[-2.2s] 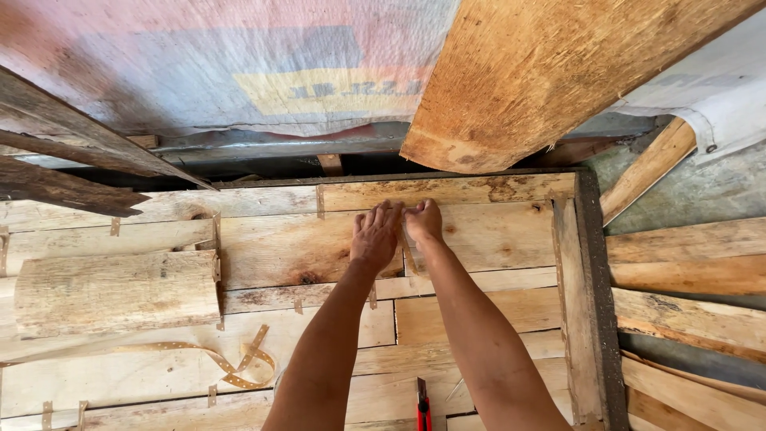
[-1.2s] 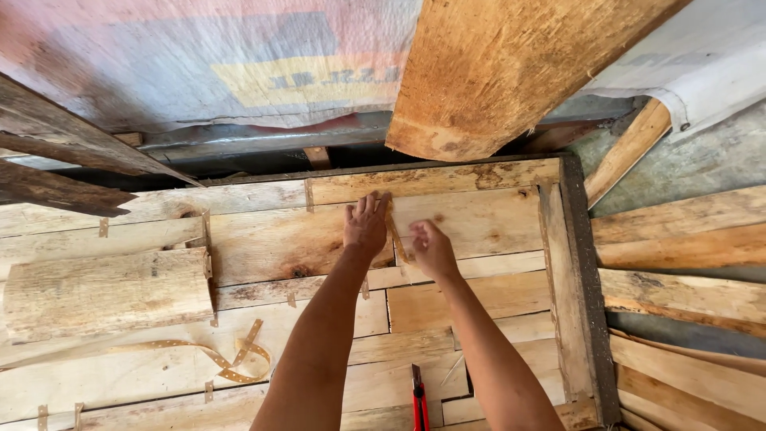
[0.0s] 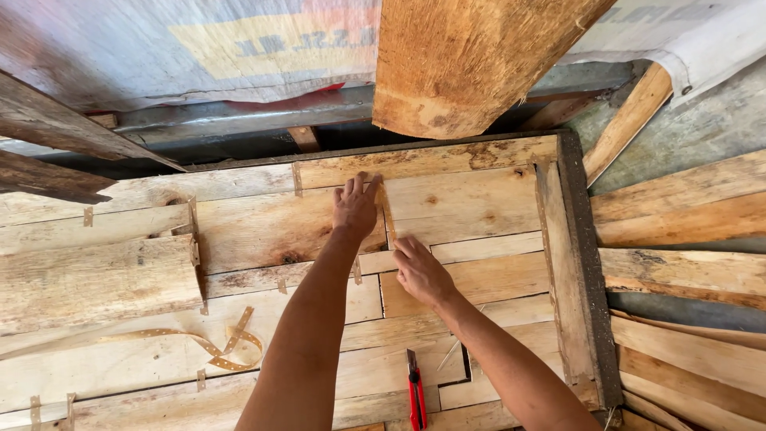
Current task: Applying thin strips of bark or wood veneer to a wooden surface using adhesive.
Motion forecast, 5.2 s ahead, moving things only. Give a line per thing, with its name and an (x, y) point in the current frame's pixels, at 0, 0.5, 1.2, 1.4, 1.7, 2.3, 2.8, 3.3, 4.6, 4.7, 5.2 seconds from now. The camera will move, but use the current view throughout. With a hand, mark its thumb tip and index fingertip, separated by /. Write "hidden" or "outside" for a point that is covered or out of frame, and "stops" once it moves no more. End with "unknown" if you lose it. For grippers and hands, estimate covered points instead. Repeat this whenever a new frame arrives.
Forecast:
right hand: (405, 267)/(399, 254) (400, 269)/(399, 257) (397, 268)/(392, 256) (397, 268)/(392, 256) (387, 274)/(389, 259) (394, 193)/(396, 187) (373, 176)/(398, 189) (370, 180)/(399, 186) (376, 204)/(395, 186) (377, 208)/(393, 188) (377, 219)/(391, 193)

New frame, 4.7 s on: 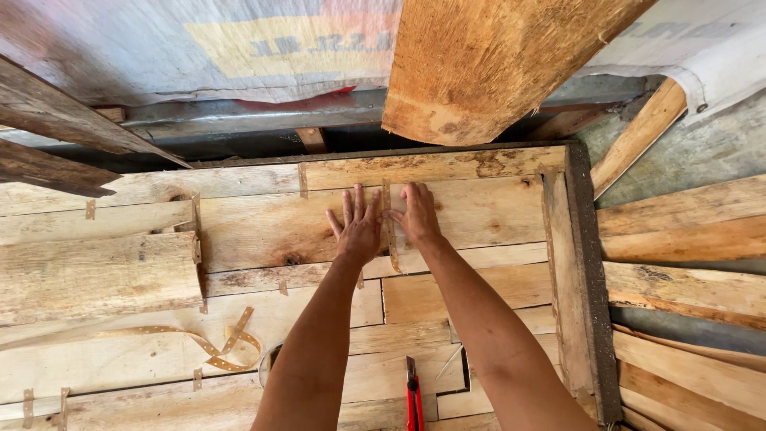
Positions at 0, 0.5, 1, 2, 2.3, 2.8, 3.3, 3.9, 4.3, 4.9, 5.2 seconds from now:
left hand: (379, 218)/(377, 191) (378, 220)/(377, 191) (376, 224)/(378, 193) (373, 237)/(380, 208) (373, 238)/(380, 208) (374, 239)/(382, 206) (374, 240)/(378, 210) (375, 237)/(380, 208) (374, 238)/(380, 207) (384, 236)/(383, 206) (384, 243)/(383, 206)
right hand: (384, 215)/(402, 196) (385, 226)/(400, 201) (385, 226)/(401, 207) (407, 245)/(421, 238) (408, 249)/(420, 237) (416, 255)/(425, 240) (414, 255)/(424, 244) (388, 234)/(424, 228) (390, 241)/(422, 231) (391, 247)/(422, 235) (393, 249)/(421, 227)

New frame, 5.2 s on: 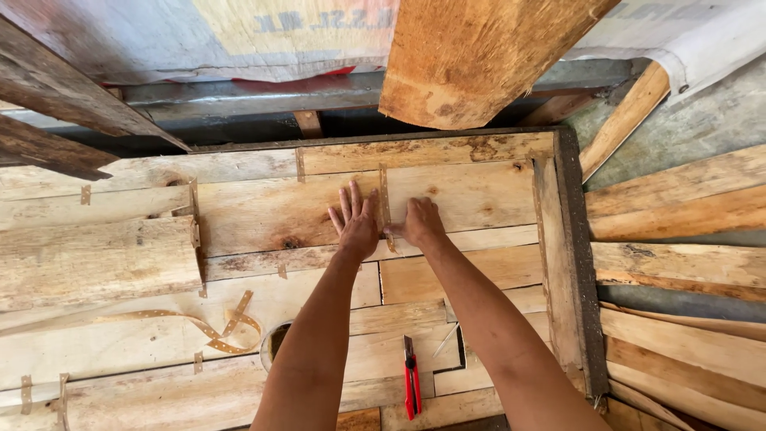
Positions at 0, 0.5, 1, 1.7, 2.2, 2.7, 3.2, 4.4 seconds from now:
left hand: (376, 227)/(374, 190) (366, 222)/(373, 189) (368, 223)/(374, 190) (391, 220)/(350, 181) (394, 220)/(353, 181) (390, 220)/(351, 179) (391, 217)/(352, 178) (391, 224)/(352, 180)
right hand: (385, 233)/(412, 210) (386, 247)/(411, 207) (388, 237)/(414, 218) (387, 240)/(412, 212) (384, 202)/(412, 190) (377, 192)/(413, 184) (376, 179)/(413, 190) (384, 189)/(401, 192)

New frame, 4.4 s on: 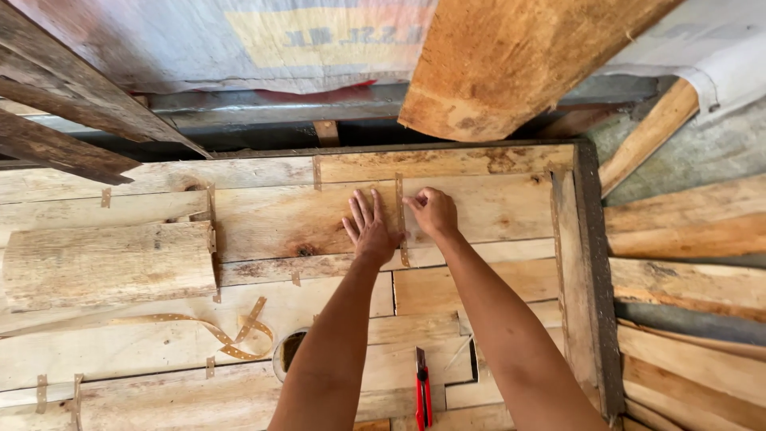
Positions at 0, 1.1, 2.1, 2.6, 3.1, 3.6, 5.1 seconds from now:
short piece of brown paper tape: hidden hidden hidden (428, 305) (379, 324) (351, 346) (293, 346)
left hand: (408, 235)/(371, 190) (411, 263)/(398, 273) (415, 272)/(408, 272) (431, 308)/(426, 312) (378, 333)/(376, 334) (347, 358)/(343, 360) (290, 378)/(288, 346)
right hand: (402, 200)/(419, 203) (402, 252)/(422, 242) (400, 255)/(424, 248) (399, 256)/(419, 246) (392, 286)/(395, 279) (358, 346)/(358, 339) (293, 352)/(301, 345)

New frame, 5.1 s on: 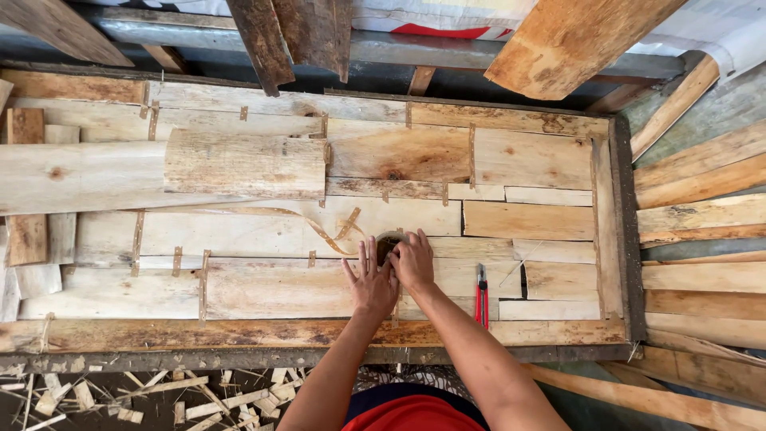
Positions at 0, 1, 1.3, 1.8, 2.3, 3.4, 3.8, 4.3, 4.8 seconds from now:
short piece of brown paper tape: (390, 253) (507, 215) (522, 196) (525, 190) (525, 190) (512, 191) (512, 190) (514, 192) (522, 193)
left hand: (391, 273)/(387, 251) (483, 247)/(484, 225) (496, 226)/(497, 203) (496, 221)/(499, 199) (496, 225)/(507, 200) (493, 227)/(505, 201) (489, 229)/(499, 205) (508, 234)/(508, 206) (508, 230)/(510, 206)
right hand: (390, 257)/(396, 253) (498, 228)/(508, 213) (524, 217)/(529, 195) (523, 214)/(529, 189) (525, 217)/(531, 188) (515, 185)/(519, 184) (514, 186)/(518, 185) (517, 189)/(521, 186) (527, 190)/(530, 190)

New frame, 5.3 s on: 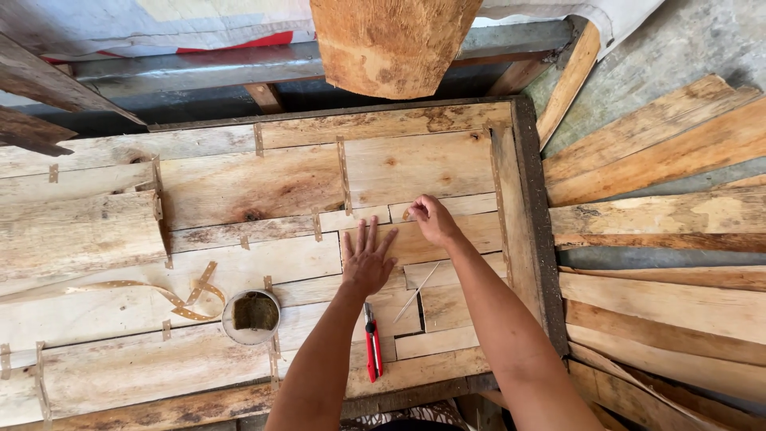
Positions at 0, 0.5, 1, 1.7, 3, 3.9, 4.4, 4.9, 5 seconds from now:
short piece of brown paper tape: (406, 214) (395, 216) (391, 221) (392, 221) stops
right hand: (410, 210)/(414, 210) (397, 214)/(401, 212) (391, 215)/(396, 212) (390, 217)/(396, 213) (391, 215)/(407, 202) (398, 231)/(409, 208) (396, 228)/(413, 212) (393, 220)/(415, 213) (392, 218)/(414, 211)

